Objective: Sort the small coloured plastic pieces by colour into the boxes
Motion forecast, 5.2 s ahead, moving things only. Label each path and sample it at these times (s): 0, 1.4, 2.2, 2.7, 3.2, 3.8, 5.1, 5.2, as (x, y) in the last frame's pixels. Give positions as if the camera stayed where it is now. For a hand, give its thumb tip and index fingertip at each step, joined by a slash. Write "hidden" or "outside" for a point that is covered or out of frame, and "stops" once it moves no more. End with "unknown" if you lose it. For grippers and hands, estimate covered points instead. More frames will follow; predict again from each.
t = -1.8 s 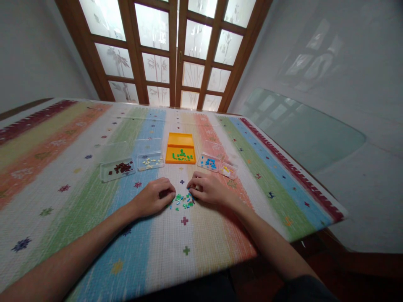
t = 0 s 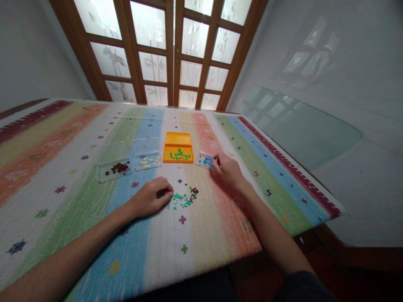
small brown plastic piece: hidden hidden hidden hidden hidden (175, 191) (120, 159) hidden
left hand: (172, 193)/(171, 198) (168, 203)/(173, 200) (170, 201)/(170, 203) (171, 196)/(172, 198) (173, 197)/(174, 197) (173, 191)/(174, 193) (116, 157)/(120, 164) (115, 156)/(121, 161)
right hand: (214, 161)/(213, 161) (201, 195)/(188, 190) (199, 194)/(191, 191) (199, 195)/(190, 191) (196, 192)/(192, 194) (185, 186)/(184, 187) (197, 189)/(194, 190) (196, 189)/(195, 189)

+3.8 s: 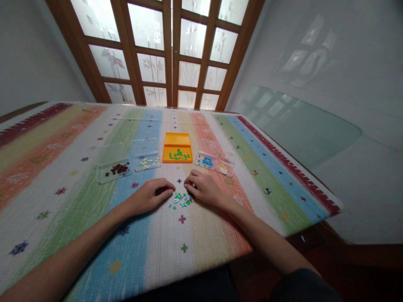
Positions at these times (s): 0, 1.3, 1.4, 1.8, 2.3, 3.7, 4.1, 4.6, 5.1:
small brown plastic piece: (174, 190) (120, 160) hidden hidden hidden hidden hidden hidden hidden
small brown plastic piece: hidden hidden hidden hidden hidden (191, 188) (179, 196) (156, 170) (126, 162)
left hand: (172, 191)/(174, 193) (116, 158)/(120, 165) (115, 157)/(121, 162) (162, 183)/(164, 179) (168, 190)/(169, 191) (134, 164)/(137, 163) (178, 202)/(180, 202) (151, 175)/(156, 173) (124, 161)/(123, 162)
right hand: (185, 186)/(184, 187) (197, 189)/(194, 189) (196, 188)/(195, 189) (191, 187)/(191, 188) (189, 185)/(191, 189) (194, 189)/(193, 191) (180, 198)/(182, 201) (192, 184)/(191, 186) (198, 188)/(193, 188)

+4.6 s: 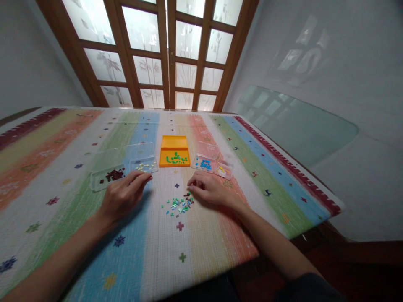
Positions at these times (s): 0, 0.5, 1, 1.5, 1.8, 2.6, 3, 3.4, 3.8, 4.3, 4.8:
small brown plastic piece: (152, 176) (122, 168) hidden hidden hidden hidden hidden hidden hidden hidden hidden
small brown plastic piece: hidden hidden (186, 194) (187, 191) (175, 200) (131, 167) hidden hidden hidden hidden hidden
small brown plastic piece: hidden hidden hidden hidden hidden hidden hidden (186, 198) (180, 198) (168, 184) (114, 160)
left hand: (147, 181)/(152, 179) (120, 167)/(118, 168) (117, 174)/(117, 173) unknown
right hand: (190, 189)/(189, 190) (196, 192)/(192, 193) (192, 195)/(186, 197) (190, 194)/(188, 195) (176, 203)/(178, 202) (189, 195)/(186, 196) (188, 201)/(185, 203) (188, 196)/(189, 198) (179, 199)/(182, 194) (194, 191)/(188, 192) (197, 197)/(194, 199)

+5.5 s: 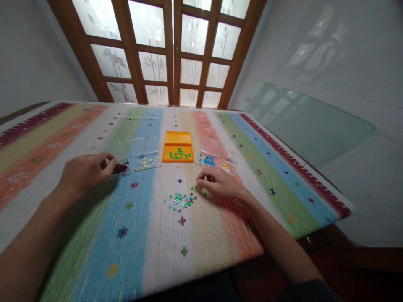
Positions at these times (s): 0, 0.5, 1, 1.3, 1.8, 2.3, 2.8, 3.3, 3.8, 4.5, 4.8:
small green plastic piece: hidden hidden (192, 191) (191, 185) (188, 156) hidden hidden hidden hidden hidden hidden
small green plastic piece: (205, 194) (205, 194) (205, 194) (205, 194) (205, 194) (205, 194) (205, 194) (192, 171) hidden hidden hidden
small green plastic piece: hidden hidden hidden hidden hidden hidden hidden hidden hidden (167, 184) (184, 169)
left hand: (113, 162)/(110, 161) (163, 193)/(165, 193) (166, 203)/(167, 201) (165, 202)/(165, 202) (168, 192)/(165, 196) (167, 189)/(167, 193) (167, 192)/(168, 195) (166, 192)/(167, 195) (166, 186)/(166, 190) (166, 183)/(167, 189) (168, 196)/(170, 193)
right hand: (199, 183)/(199, 185) (201, 189)/(198, 190) (195, 192)/(191, 192) (194, 186)/(193, 186) (190, 158)/(187, 159) (194, 173)/(188, 172) (206, 201)/(206, 195) (195, 174)/(194, 176) (187, 165)/(183, 163) (170, 188)/(168, 188) (186, 171)/(184, 171)

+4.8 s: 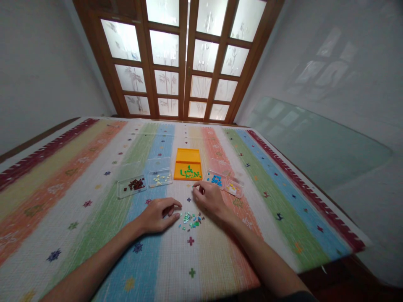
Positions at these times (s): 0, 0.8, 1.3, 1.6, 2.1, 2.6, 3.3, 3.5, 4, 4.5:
small green plastic piece: hidden hidden (180, 211) (181, 205) (198, 173) hidden hidden hidden hidden hidden
small green plastic piece: hidden hidden hidden hidden hidden hidden (188, 213) (189, 210) (196, 174) hidden
left hand: (179, 214)/(180, 210) (178, 213)/(178, 217) stops
right hand: (195, 189)/(193, 189) (192, 190)/(188, 189) (182, 212)/(179, 212) (183, 204)/(182, 204) (199, 175)/(196, 175) (194, 210)/(185, 208) (192, 215)/(186, 216) (193, 212)/(189, 213) (197, 176)/(194, 174) (201, 212)/(197, 212)

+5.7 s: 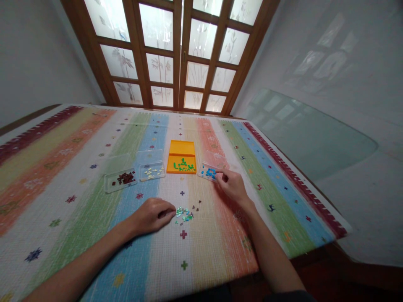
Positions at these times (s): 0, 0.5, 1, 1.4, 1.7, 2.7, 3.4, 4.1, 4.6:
small blue plastic piece: hidden hidden hidden (185, 213) (187, 211) (218, 173) hidden hidden hidden
small blue plastic piece: hidden hidden hidden hidden hidden (175, 203) (180, 204) (216, 174) hidden
left hand: (174, 213)/(175, 215) (173, 212)/(175, 212) (173, 210)/(174, 212) (174, 209)/(174, 210) (174, 209)/(174, 210) (173, 205)/(174, 207) (179, 205)/(180, 209) (176, 218)/(177, 221) (175, 217)/(177, 219)
right hand: (218, 176)/(214, 173) (194, 203)/(190, 203) (193, 213)/(189, 213) (188, 214)/(186, 215) (188, 212)/(188, 212) (220, 174)/(217, 173) (184, 207)/(180, 209) (217, 175)/(214, 174) (199, 210)/(195, 211)

